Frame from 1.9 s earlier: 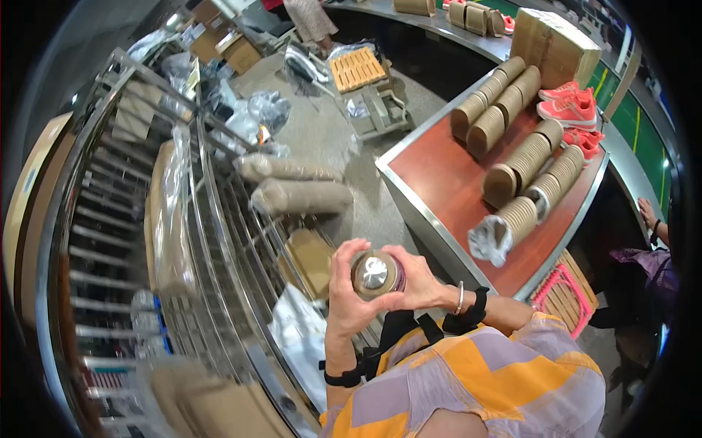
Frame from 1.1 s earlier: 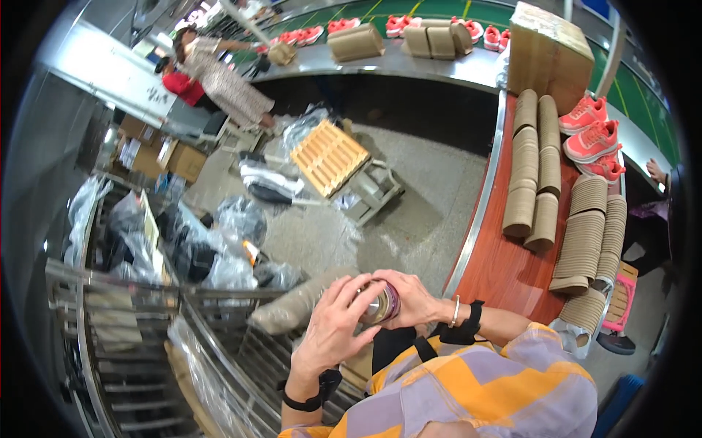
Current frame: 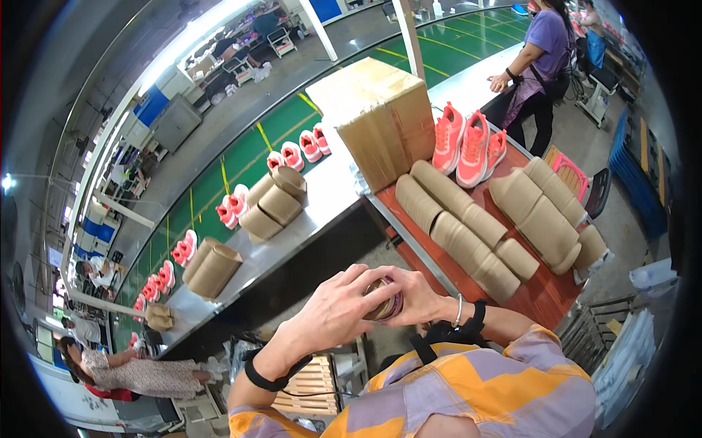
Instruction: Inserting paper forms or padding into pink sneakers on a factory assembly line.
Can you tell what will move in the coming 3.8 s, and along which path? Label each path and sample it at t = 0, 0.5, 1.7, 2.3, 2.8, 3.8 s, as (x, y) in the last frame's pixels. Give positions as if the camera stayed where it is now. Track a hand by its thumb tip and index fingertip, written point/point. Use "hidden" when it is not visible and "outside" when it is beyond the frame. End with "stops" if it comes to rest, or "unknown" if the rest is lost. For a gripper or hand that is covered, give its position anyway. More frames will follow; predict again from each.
purple steel thermos: (391, 300) (355, 238) (452, 51) (444, 86) (434, 97) (428, 81)
round steel thermos lid: (378, 298) (310, 200) (326, 94) (340, 88) (343, 89) (380, 84)
left hand: (376, 333)/(394, 285) (326, 207)/(300, 191) (321, 96)/(328, 89) (339, 91)/(341, 84) (344, 93)/(341, 86) (386, 101)/(371, 66)
right hand: (379, 318)/(376, 270) (344, 253)/(345, 208) (443, 57)/(463, 38) (435, 89)/(450, 75) (426, 101)/(435, 84) (385, 88)/(389, 61)

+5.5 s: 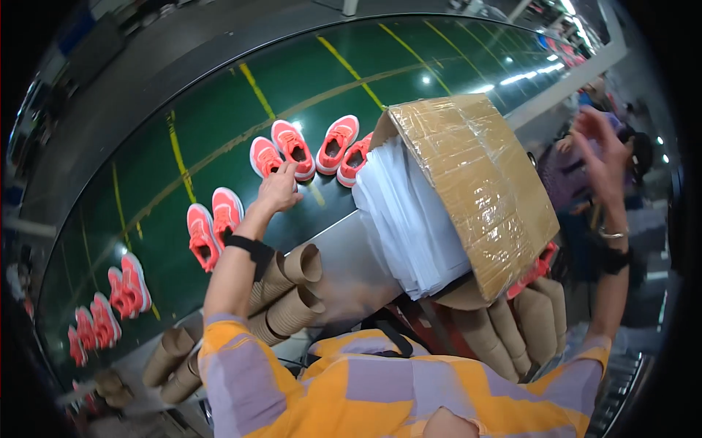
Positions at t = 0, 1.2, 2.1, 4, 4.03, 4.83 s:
pair of pink sneakers: (343, 151) (343, 81) (524, 406) (500, 426) (500, 426) hidden
pair of pink sneakers: (282, 153) (200, 116) (516, 407) (516, 418) (516, 418) hidden
left hand: (300, 197)/(295, 164) (184, 153)/(190, 144) (473, 425)/(481, 424) (422, 385)/(430, 377) (401, 383)/(406, 375) (214, 254)/(209, 247)
right hand: (575, 139)/(578, 116) (332, 147)/(343, 114) (501, 400)/(507, 402) (475, 368)/(479, 364) (463, 367)/(467, 363) (320, 215)/(323, 207)

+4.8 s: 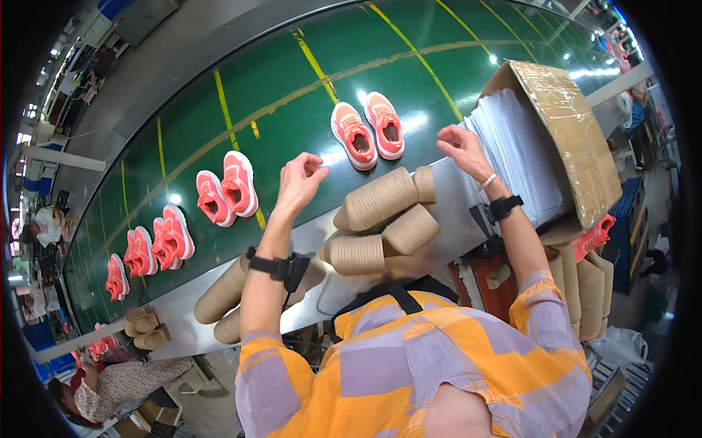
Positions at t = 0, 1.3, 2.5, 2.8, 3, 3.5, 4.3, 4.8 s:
pair of pink sneakers: (367, 130) (354, 138) (371, 120) stops
medium stacks of brown paper forms: (381, 221) (381, 221) (382, 235) (378, 233) (382, 232) (377, 230) (464, 329) (476, 336)
left hand: (328, 170)/(319, 164) (337, 150)/(326, 134) (374, 290)/(345, 257) (351, 259)/(308, 233) (361, 245)/(324, 221) (351, 247)/(321, 208) (471, 315)/(481, 290) (489, 320)/(489, 310)
right hand: (438, 144)/(439, 138) (383, 140)/(380, 123) (406, 229)/(399, 216) (415, 219)/(410, 197) (416, 218)/(409, 218) (416, 208)/(401, 209) (469, 340)/(468, 328) (477, 355)/(476, 350)

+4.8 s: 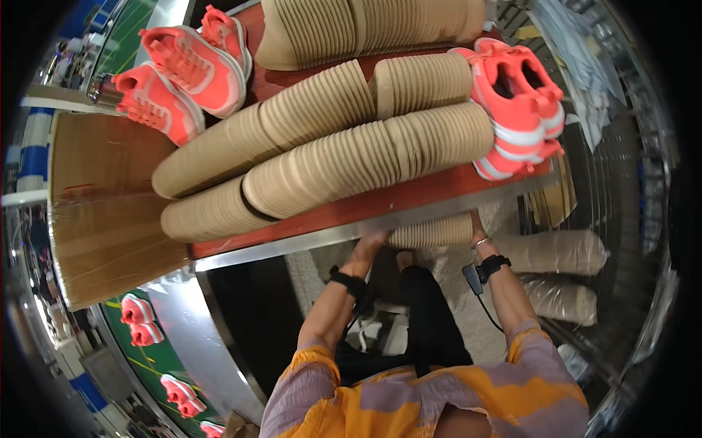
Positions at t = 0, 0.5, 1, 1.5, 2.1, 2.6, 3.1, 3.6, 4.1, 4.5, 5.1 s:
single brown paper form: hidden hidden hidden (375, 301) (469, 293) (600, 173) (594, 174) (504, 218) hidden hidden hidden
left hand: (393, 230)/(386, 217) (380, 221)/(367, 210) (344, 232)/(329, 223) (367, 321)/(355, 288) (424, 366)/(413, 297) (467, 283)/(472, 237) (415, 298)/(413, 266) (391, 318)/(393, 294) (368, 329)/(364, 311) (366, 335)/(355, 321) outside
right hand: (475, 214)/(467, 213) (482, 195)/(479, 191) (458, 278)/(456, 274) (382, 311)/(375, 289) (479, 323)/(463, 261) (607, 198)/(598, 155) (597, 196)/(595, 164) (499, 227)/(500, 219) (443, 193)/(442, 185) (462, 208)/(461, 191) (248, 358)/(234, 354)

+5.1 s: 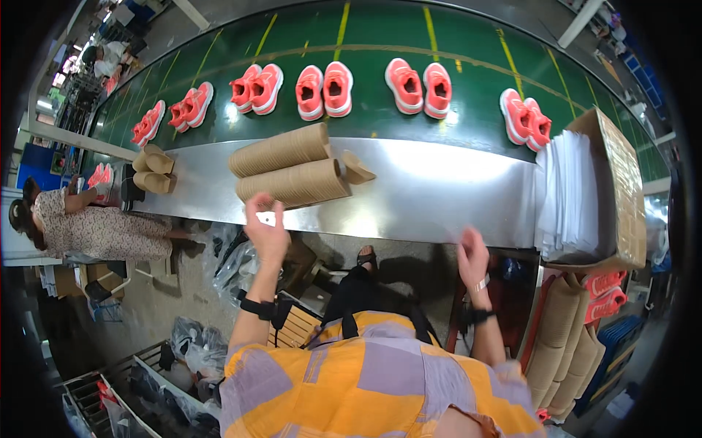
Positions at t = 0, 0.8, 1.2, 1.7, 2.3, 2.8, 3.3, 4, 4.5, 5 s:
pair of pink sneakers: (525, 120) (525, 120) (525, 120) (522, 127) (421, 93) (410, 73) (431, 73) stops
pair of pink sneakers: (418, 88) (418, 88) (418, 88) (415, 85) (365, 73) (374, 69) stops
long stacks of brown paper forms: (290, 166) (251, 180) (207, 175) stops
short stacks of brown paper forms: (152, 170) (152, 170) (152, 170) (152, 170) (152, 170) (152, 170) (147, 177) (153, 179) (130, 136) (331, 143)
left hand: (279, 205)/(266, 197) (211, 181)/(201, 170) (178, 154)/(165, 143) (441, 122)/(433, 98) (373, 91)/(368, 87) (164, 134)/(158, 135) (135, 188)/(131, 188) (140, 176)/(135, 171) (118, 135)/(109, 128) (321, 136)/(305, 102)
right hand: (461, 244)/(467, 228) (301, 207)/(286, 178) (301, 173)/(285, 150) (521, 133)/(537, 127) (417, 89)/(422, 72) (326, 57)/(323, 39) (154, 174)/(160, 154) (165, 175)/(158, 159) (145, 138)/(140, 113) (350, 155)/(356, 119)

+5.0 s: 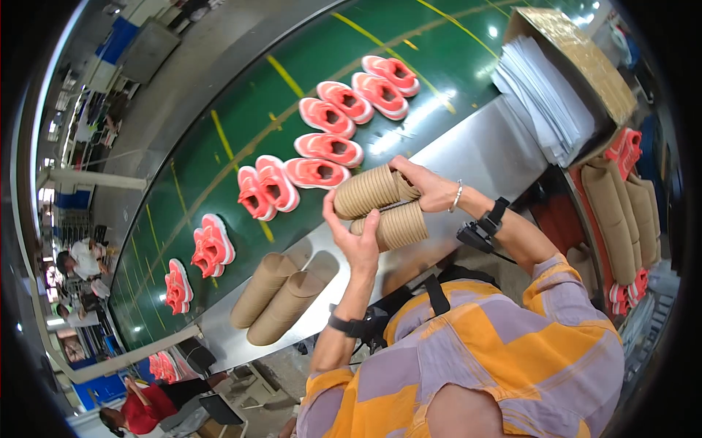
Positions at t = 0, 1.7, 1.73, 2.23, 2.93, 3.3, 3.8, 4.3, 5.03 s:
short stacks of brown paper forms: (381, 207) (392, 219) (392, 219) (393, 219) (380, 183) (378, 190) (257, 280) (195, 346) (213, 345)
left hand: (375, 210)/(334, 189) (367, 230)/(340, 214) (371, 232)/(343, 215) (361, 228)/(351, 213) (372, 191)/(347, 155) (373, 197)/(342, 176) (263, 301)/(219, 299) (188, 358)/(184, 354) (201, 348)/(198, 347)
right hand: (402, 206)/(385, 173) (423, 203)/(410, 188) (424, 206)/(409, 190) (410, 218)/(400, 199) (407, 163)/(385, 171) (400, 180)/(390, 167) (289, 248)/(269, 227) (208, 319)/(207, 314) (216, 308)/(206, 300)

